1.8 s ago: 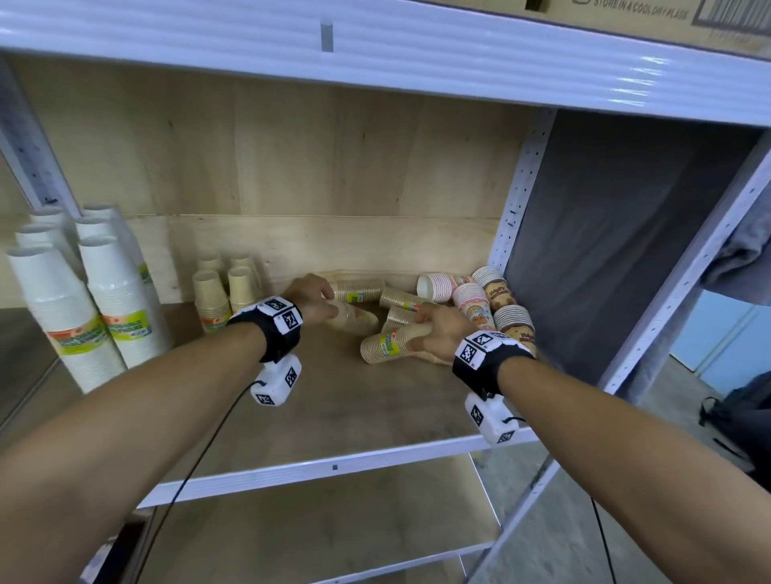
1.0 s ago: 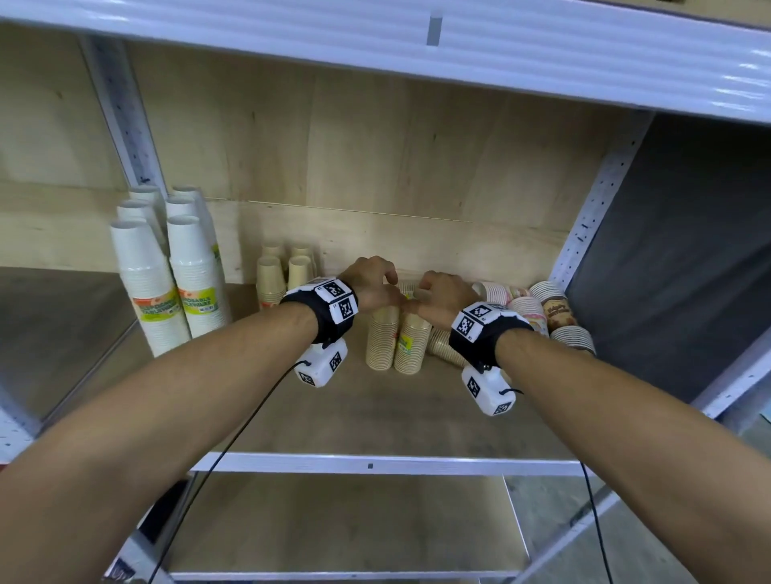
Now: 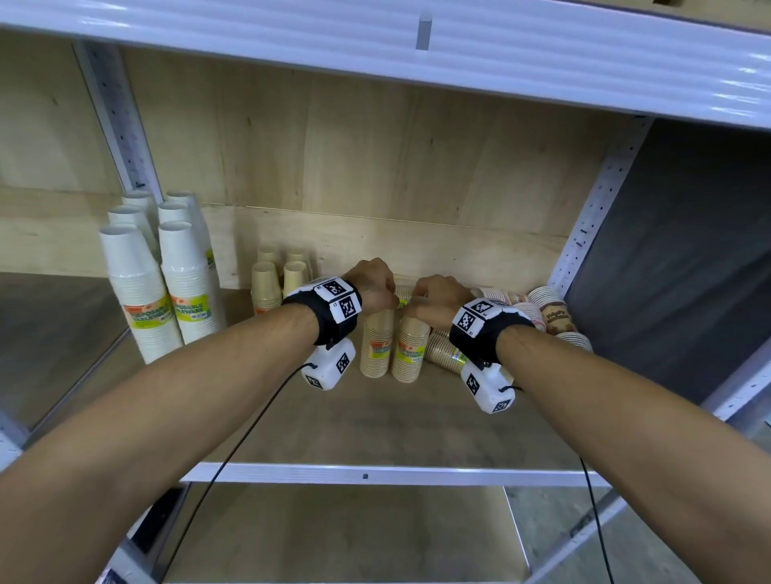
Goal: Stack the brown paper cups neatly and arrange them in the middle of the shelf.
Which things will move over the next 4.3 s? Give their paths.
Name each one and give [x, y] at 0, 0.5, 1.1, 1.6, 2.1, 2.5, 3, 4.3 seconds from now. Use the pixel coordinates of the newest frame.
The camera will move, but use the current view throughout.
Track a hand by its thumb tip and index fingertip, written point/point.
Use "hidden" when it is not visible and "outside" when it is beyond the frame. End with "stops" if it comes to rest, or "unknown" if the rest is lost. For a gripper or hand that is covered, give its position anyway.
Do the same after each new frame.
brown paper cup stack: [377, 343] [378, 341] [312, 326] [267, 330] [265, 331] [265, 295] stops
brown paper cup stack: [411, 347] [410, 345] [351, 329] [302, 329] [298, 327] [299, 288] stops
brown paper cup stack: [445, 354] [445, 354] [445, 354] [445, 354] [445, 354] [445, 354] [445, 354] [458, 321]
left hand: [399, 299]/[390, 295] [390, 302]/[388, 296] [320, 285]/[318, 280] [277, 285]/[271, 281] [272, 285]/[266, 289] [304, 256]/[299, 249] [395, 271]/[397, 253] [387, 320]/[399, 288]
right hand: [405, 308]/[414, 307] [404, 308]/[413, 305] [349, 293]/[359, 290] [297, 295]/[303, 290] [293, 294]/[301, 287] [332, 284]/[339, 273] [437, 306]/[440, 296] [469, 377]/[480, 358]

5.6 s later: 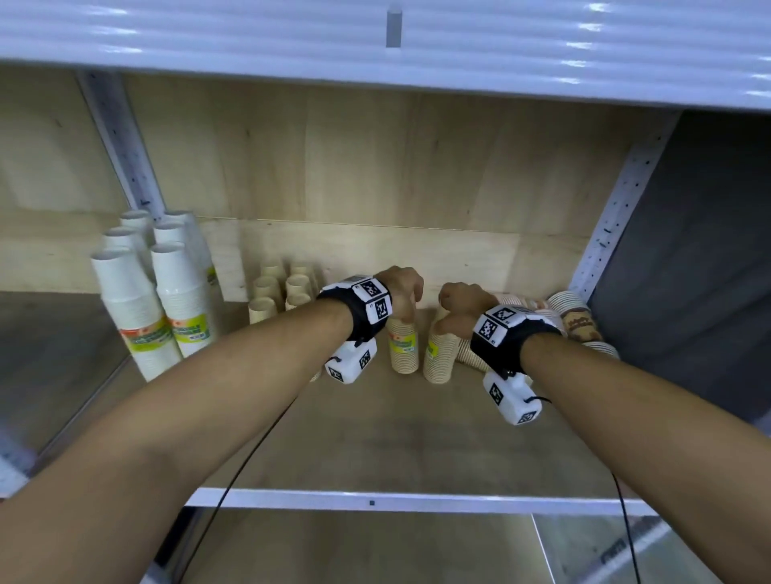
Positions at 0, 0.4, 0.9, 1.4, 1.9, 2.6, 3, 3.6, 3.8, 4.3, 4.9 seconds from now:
brown paper cup stack: [404, 343] [409, 343] [411, 342] [412, 342] [385, 352] [259, 381] [246, 390] [271, 331] stops
brown paper cup stack: [441, 350] [442, 350] [441, 348] [443, 348] [424, 354] [308, 372] [297, 374] [294, 350] stops
brown paper cup stack: [471, 355] [471, 355] [471, 355] [471, 355] [471, 355] [471, 355] [471, 355] [471, 355] [471, 355] [471, 355] [505, 355]
brown paper cup stack: [465, 315] [465, 315] [465, 315] [465, 315] [465, 315] [465, 315] [465, 315] [465, 315] [465, 315] [465, 315] [511, 328]
left hand: [409, 311]/[416, 294] [430, 298]/[423, 286] [429, 297]/[428, 290] [431, 300]/[427, 293] [396, 309]/[392, 302] [270, 333]/[265, 323] [263, 345]/[257, 330] [278, 292]/[273, 284] [333, 267]/[328, 255] [445, 312]/[445, 296] [490, 363]/[498, 344]
right hand: [437, 326]/[443, 305] [434, 314]/[447, 306] [438, 308]/[448, 304] [436, 313]/[442, 300] [419, 316]/[424, 303] [303, 342]/[307, 334] [283, 347]/[291, 333] [303, 325]/[309, 304] [353, 312]/[360, 291] [485, 320]/[496, 313] [507, 335]/[505, 326]

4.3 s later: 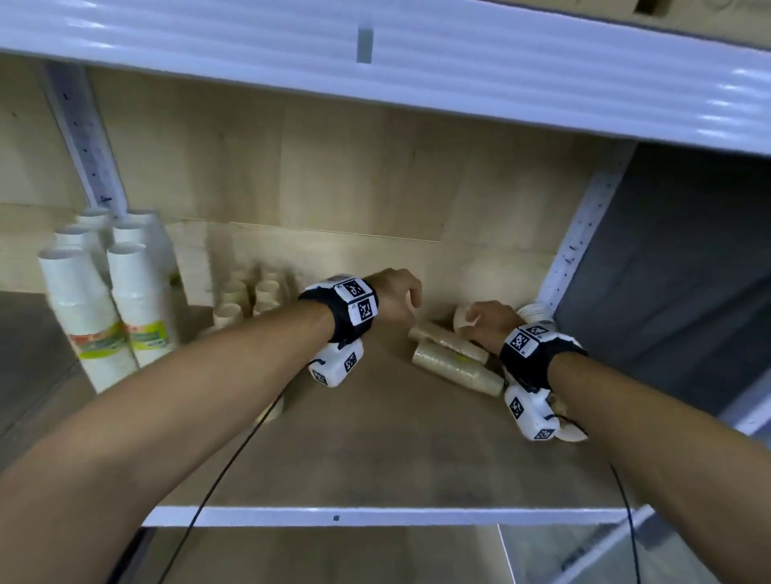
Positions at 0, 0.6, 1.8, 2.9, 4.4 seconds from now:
brown paper cup stack: [458, 367] [481, 353] [444, 333] [399, 344] [398, 354]
brown paper cup stack: [449, 341] [473, 352] [449, 329] [423, 353] [419, 355]
left hand: [417, 323]/[417, 307] [459, 374]/[468, 356] [408, 350]/[423, 324] [390, 369]/[391, 338] [410, 308]/[407, 297]
right hand: [455, 331]/[466, 325] [477, 346]/[475, 338] [474, 337]/[474, 339] [421, 314]/[425, 307] [423, 317]/[429, 314]

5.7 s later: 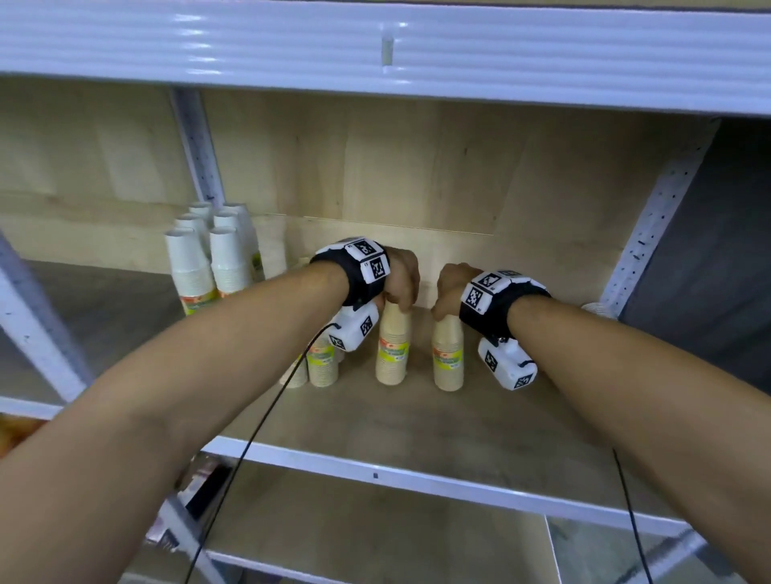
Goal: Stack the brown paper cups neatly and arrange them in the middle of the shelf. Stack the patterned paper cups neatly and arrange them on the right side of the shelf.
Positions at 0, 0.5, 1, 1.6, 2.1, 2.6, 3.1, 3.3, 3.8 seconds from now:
brown paper cup stack: [393, 343] [280, 385] [249, 388] [325, 380] stops
brown paper cup stack: [448, 350] [342, 376] [311, 377] [313, 384] stops
left hand: [403, 306]/[406, 302] [303, 329]/[305, 317] [275, 342]/[281, 334] [291, 299]/[299, 293] [428, 272]/[431, 256] [540, 328]/[564, 305] [571, 378]/[587, 358] [583, 380]/[589, 360] [568, 378]/[592, 357]
right hand: [438, 316]/[448, 305] [334, 341]/[346, 331] [289, 351]/[313, 336] [318, 323]/[336, 306] [479, 267]/[496, 265] [597, 313]/[633, 326] [602, 413]/[650, 395] [617, 416]/[654, 401] [618, 411]/[655, 400]

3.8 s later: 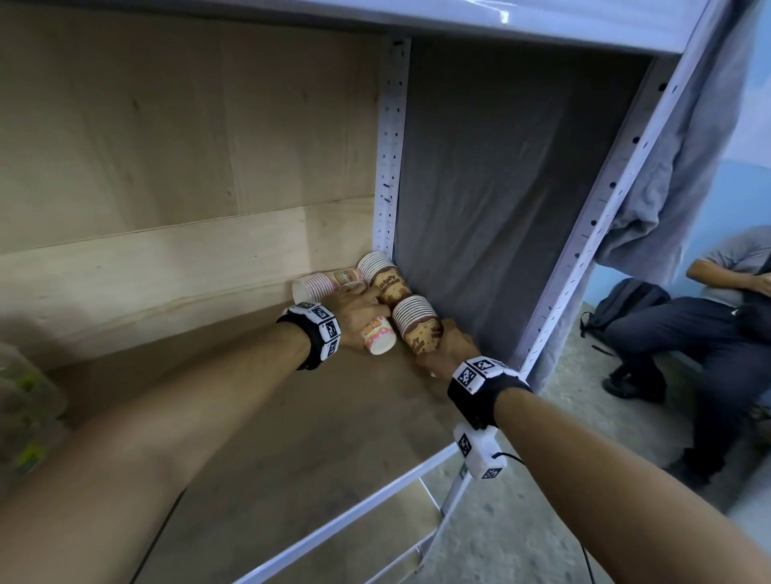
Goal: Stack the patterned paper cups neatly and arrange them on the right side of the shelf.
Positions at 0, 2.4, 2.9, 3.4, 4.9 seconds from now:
pink patterned cup stack: [376, 330] hidden [129, 410] stops
brown patterned cup stack: [419, 329] [199, 415] [212, 392] stops
pink patterned cup stack: [326, 287] [326, 287] [326, 287] [326, 287] [346, 282]
right hand: [419, 357]/[440, 330] [176, 366]/[186, 360] [180, 314]/[209, 286] [319, 257]/[331, 243] [386, 304]/[396, 273]

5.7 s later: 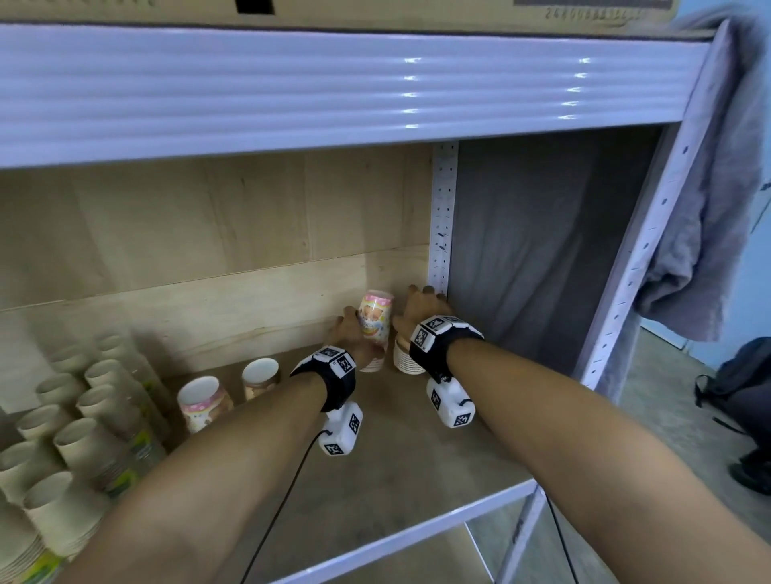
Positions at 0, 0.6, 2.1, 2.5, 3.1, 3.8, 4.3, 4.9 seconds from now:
pink patterned cup stack: [206, 406] [206, 406] [206, 406] [206, 406] [206, 406] [206, 406] [206, 406] [213, 431]
brown patterned cup stack: [261, 380] [261, 380] [261, 380] [261, 380] [261, 380] [261, 380] [261, 380] [267, 415]
pink patterned cup stack: [375, 325] [355, 368] [355, 373] [340, 337] [331, 330] [322, 323] stops
brown patterned cup stack: [408, 349] [393, 381] [397, 367] [383, 348] [363, 323] stops
left hand: [385, 350]/[360, 322] [375, 391]/[345, 357] [361, 334]/[361, 313] [347, 311]/[342, 291] [333, 304]/[324, 292] [312, 296]/[304, 274] [220, 364]/[221, 342] [211, 400]/[216, 382]
right hand: [396, 316]/[411, 299] [374, 342]/[385, 330] [384, 334]/[395, 328] unknown

